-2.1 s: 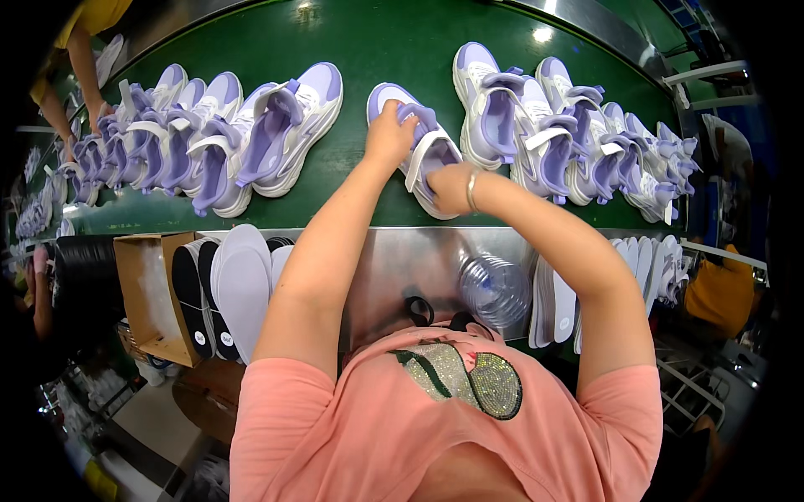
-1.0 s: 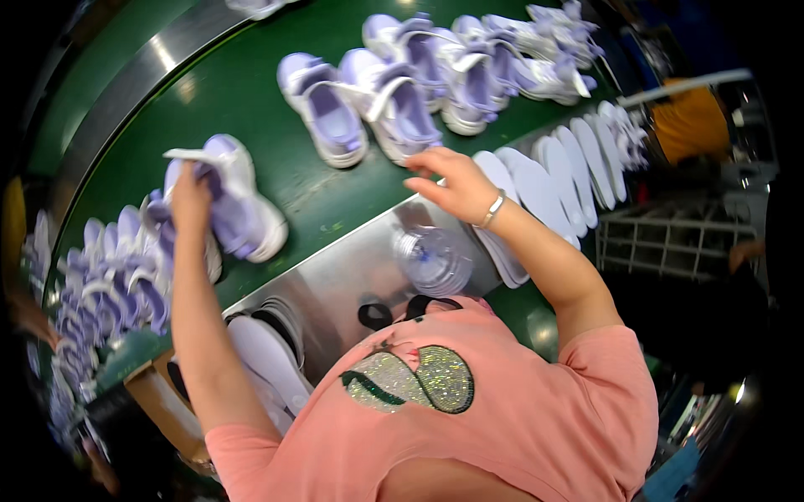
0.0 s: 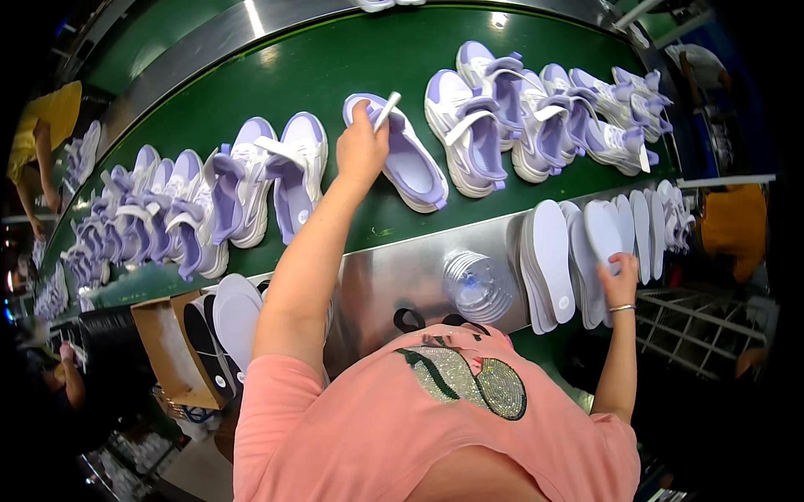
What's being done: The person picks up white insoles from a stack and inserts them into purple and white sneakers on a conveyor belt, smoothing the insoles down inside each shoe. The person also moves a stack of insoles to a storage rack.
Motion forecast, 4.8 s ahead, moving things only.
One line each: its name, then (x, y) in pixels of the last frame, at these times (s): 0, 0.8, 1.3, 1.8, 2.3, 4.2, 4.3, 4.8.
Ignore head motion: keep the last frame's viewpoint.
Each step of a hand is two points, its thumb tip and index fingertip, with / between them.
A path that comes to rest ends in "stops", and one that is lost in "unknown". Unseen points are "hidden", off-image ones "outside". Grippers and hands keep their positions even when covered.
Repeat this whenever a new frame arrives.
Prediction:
purple and white sneaker: (400, 153) (389, 167) (389, 168) (392, 169) (393, 169) (353, 150) stops
purple and white sneaker: (467, 132) (467, 132) (467, 132) (467, 132) (467, 132) (446, 148) (447, 150) (441, 153)
white insole: (604, 238) (421, 180) hidden hidden hidden hidden hidden hidden
white insole: (553, 260) (553, 260) (553, 260) (553, 260) (553, 260) (553, 260) (591, 238) (576, 200)
left hand: (387, 122)/(364, 102) (371, 138)/(360, 142) (374, 140)/(363, 139) (368, 138)/(367, 145) (355, 131)/(368, 143) (440, 108)/(430, 106) (440, 122)/(425, 115) (431, 124)/(424, 124)
right hand: (604, 265)/(616, 260) (459, 206)/(459, 192) (419, 191)/(417, 187) (422, 192)/(422, 188) (396, 170)/(396, 160) (506, 196)/(505, 182) (562, 228)/(573, 212) (569, 237)/(579, 225)

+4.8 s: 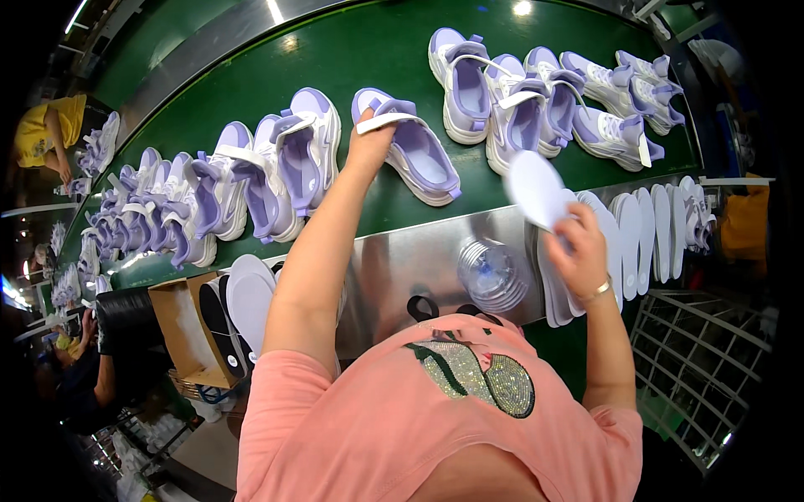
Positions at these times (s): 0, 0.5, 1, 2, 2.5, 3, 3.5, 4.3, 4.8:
purple and white sneaker: (407, 147) (397, 142) (402, 145) (405, 147) (407, 151) (372, 141) stops
purple and white sneaker: (461, 85) (461, 85) (461, 85) (461, 85) (461, 85) (461, 85) (448, 132) (432, 139) (440, 143)
white insole: (543, 201) (410, 144) hidden hidden hidden hidden hidden hidden hidden
white insole: (603, 245) (603, 245) (603, 245) (603, 245) (603, 245) (603, 245) (617, 243) (461, 182) (454, 156)
left hand: (395, 116)/(391, 117) (395, 131)/(384, 112) (401, 145)/(385, 116) (394, 129)/(390, 123) (370, 118)/(381, 121) (415, 98)/(408, 71) (481, 167)/(475, 141) (432, 121)/(423, 128) (431, 121)/(420, 119)
right hand: (543, 242)/(557, 229) (420, 169)/(427, 158) (414, 171)/(416, 169) (429, 193)/(434, 184) (407, 145)/(407, 142) (537, 284)/(535, 275) (615, 272)/(630, 259) (460, 174)/(461, 164) (472, 184)/(471, 182)

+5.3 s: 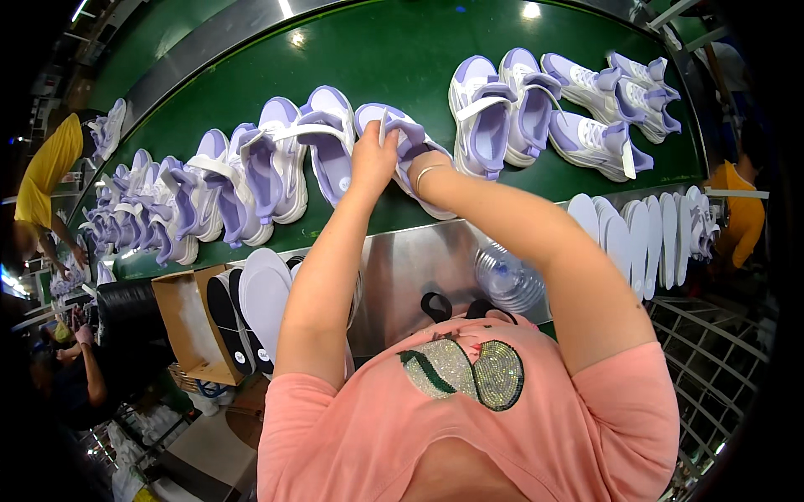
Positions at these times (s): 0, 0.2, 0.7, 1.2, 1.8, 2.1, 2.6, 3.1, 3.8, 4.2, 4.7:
purple and white sneaker: (404, 156) (407, 155) (404, 146) (386, 122) stops
purple and white sneaker: (481, 118) (481, 118) (481, 118) (464, 125) (462, 145) (462, 147) (456, 145) (458, 145) (455, 146) (459, 147) (467, 151)
purple and white sneaker: (528, 105) (528, 105) (528, 105) (506, 110) stops
white insole: (586, 251) (586, 251) (586, 251) (586, 251) (604, 242) (599, 200) (490, 151) hidden hidden hidden hidden
left hand: (395, 130)/(386, 124) (394, 128)/(385, 124) (382, 127)/(385, 107) (497, 192)/(491, 168) (455, 103)/(442, 94) (445, 104)/(436, 109) (446, 115)/(430, 115) (449, 117)/(433, 113) (440, 119)/(432, 118) (439, 113)/(438, 128) (430, 105)/(444, 119)
right hand: (421, 184)/(418, 176) (432, 191)/(431, 184) (435, 206)/(432, 189) (524, 163)/(527, 149) (584, 267)/(600, 255) (590, 247)/(598, 239) (481, 181)/(483, 168) (473, 171)/(474, 170) (478, 179)/(474, 173) (489, 201)/(487, 188) (455, 125)/(451, 123)

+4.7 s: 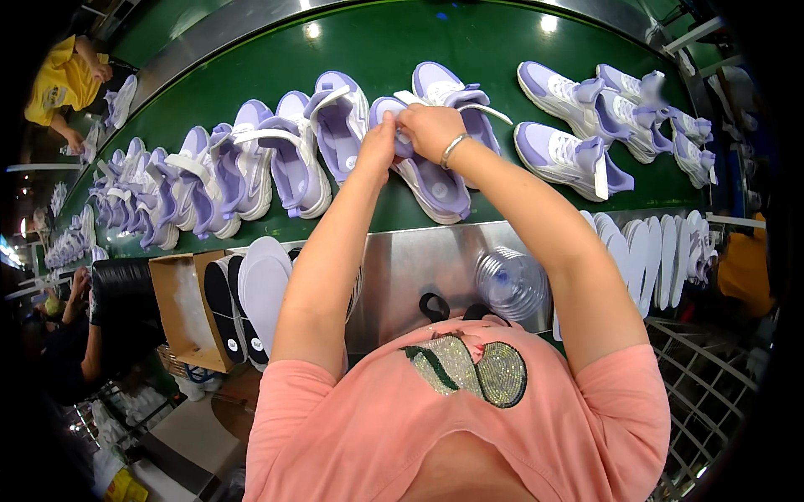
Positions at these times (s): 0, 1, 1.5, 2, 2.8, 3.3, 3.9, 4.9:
purple and white sneaker: (421, 161) (397, 140) stops
purple and white sneaker: (460, 115) (467, 131) (472, 150) (464, 144) (461, 146) (465, 149) (461, 150) (456, 127)
purple and white sneaker: (570, 159) (570, 159) (570, 159) (570, 159) (570, 159) (570, 159) (570, 159) (526, 148)
white insole: hidden (617, 268) (640, 256) (494, 197) hidden hidden hidden hidden
white insole: hidden (595, 267) (595, 267) (595, 267) (595, 267) (595, 267) (595, 267) (613, 257)
left hand: (387, 114)/(405, 127) (457, 106)/(448, 76) (457, 104)/(445, 113) (463, 114)/(449, 114) (461, 117)/(450, 115) (458, 115)/(445, 113) (446, 154)/(424, 124) (518, 124)/(511, 110)
right hand: (409, 134)/(406, 132) (606, 292)/(623, 281) (630, 281)/(640, 279) (481, 177)/(487, 164) (473, 171)/(473, 170) (490, 184)/(485, 179) (563, 151)/(558, 136) (602, 250)/(613, 236)

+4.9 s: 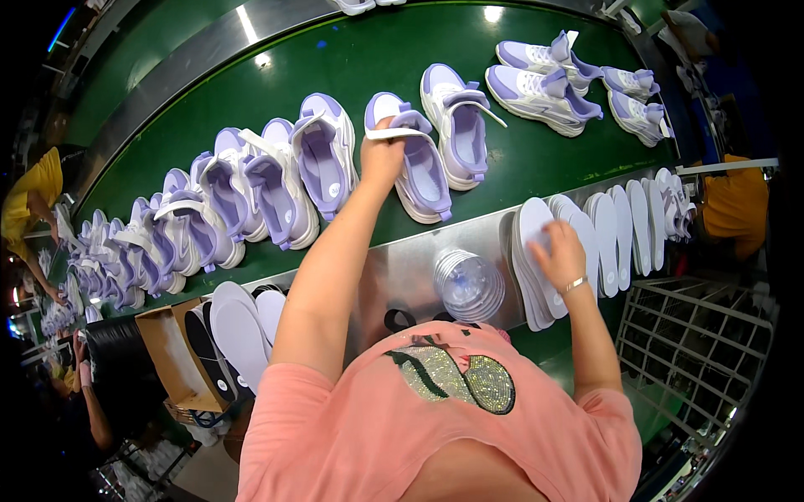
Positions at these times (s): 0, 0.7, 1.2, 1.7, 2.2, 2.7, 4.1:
white insole: (543, 251) (473, 191) (468, 182) (442, 180) (419, 162) hidden hidden
left hand: (404, 132)/(396, 119) (398, 134)/(389, 136) (401, 138)/(392, 140) (401, 149)/(388, 138) (396, 141)/(389, 147) (401, 167)/(390, 143) (405, 161)/(404, 151)
right hand: (531, 244)/(542, 227) (469, 211)/(469, 203) (465, 199)/(463, 190) (424, 186)/(425, 178) (429, 188)/(428, 186) (410, 183)/(402, 170) (462, 191)/(464, 187)

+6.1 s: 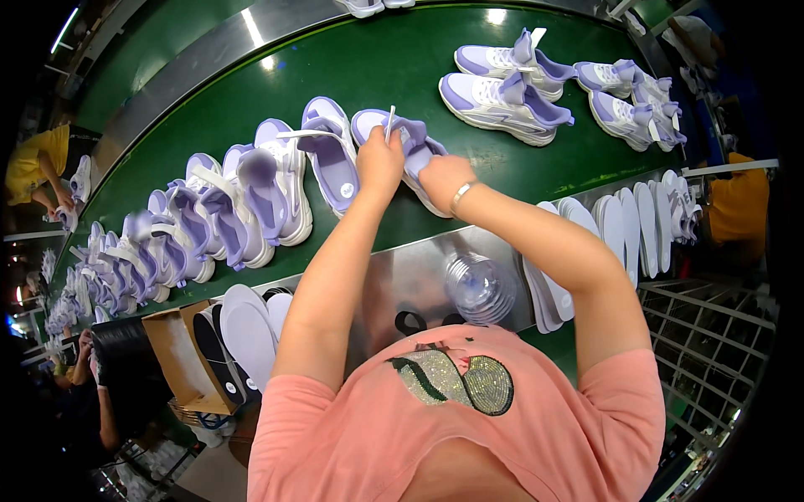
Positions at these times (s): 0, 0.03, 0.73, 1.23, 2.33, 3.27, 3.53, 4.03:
purple and white sneaker: (404, 158) (405, 158) (407, 160) (407, 163) (386, 158) stops
purple and white sneaker: (501, 108) (501, 108) (501, 108) (501, 108) (501, 108) (476, 223) (468, 275) (437, 354)
purple and white sneaker: (513, 64) (513, 64) (513, 64) (513, 64) (513, 64) (521, 194) (502, 243) (478, 336)
clear plastic bottle: (479, 287) (479, 287) (479, 287) (479, 287) (479, 287) (267, 230) (189, 321) (207, 321)
left hand: (397, 131)/(387, 135) (397, 131)/(388, 136) (396, 134)/(388, 134) (382, 124)/(396, 145) (406, 162)/(396, 135) (266, 353)/(254, 355) (175, 384)/(190, 373) (215, 393)/(210, 398)
right hand: (435, 188)/(436, 186) (433, 185)/(433, 184) (430, 190)/(428, 182) (433, 195)/(432, 186) (547, 176)/(547, 164) (507, 228)/(506, 218) (497, 289)/(511, 278) (435, 366)/(436, 355)

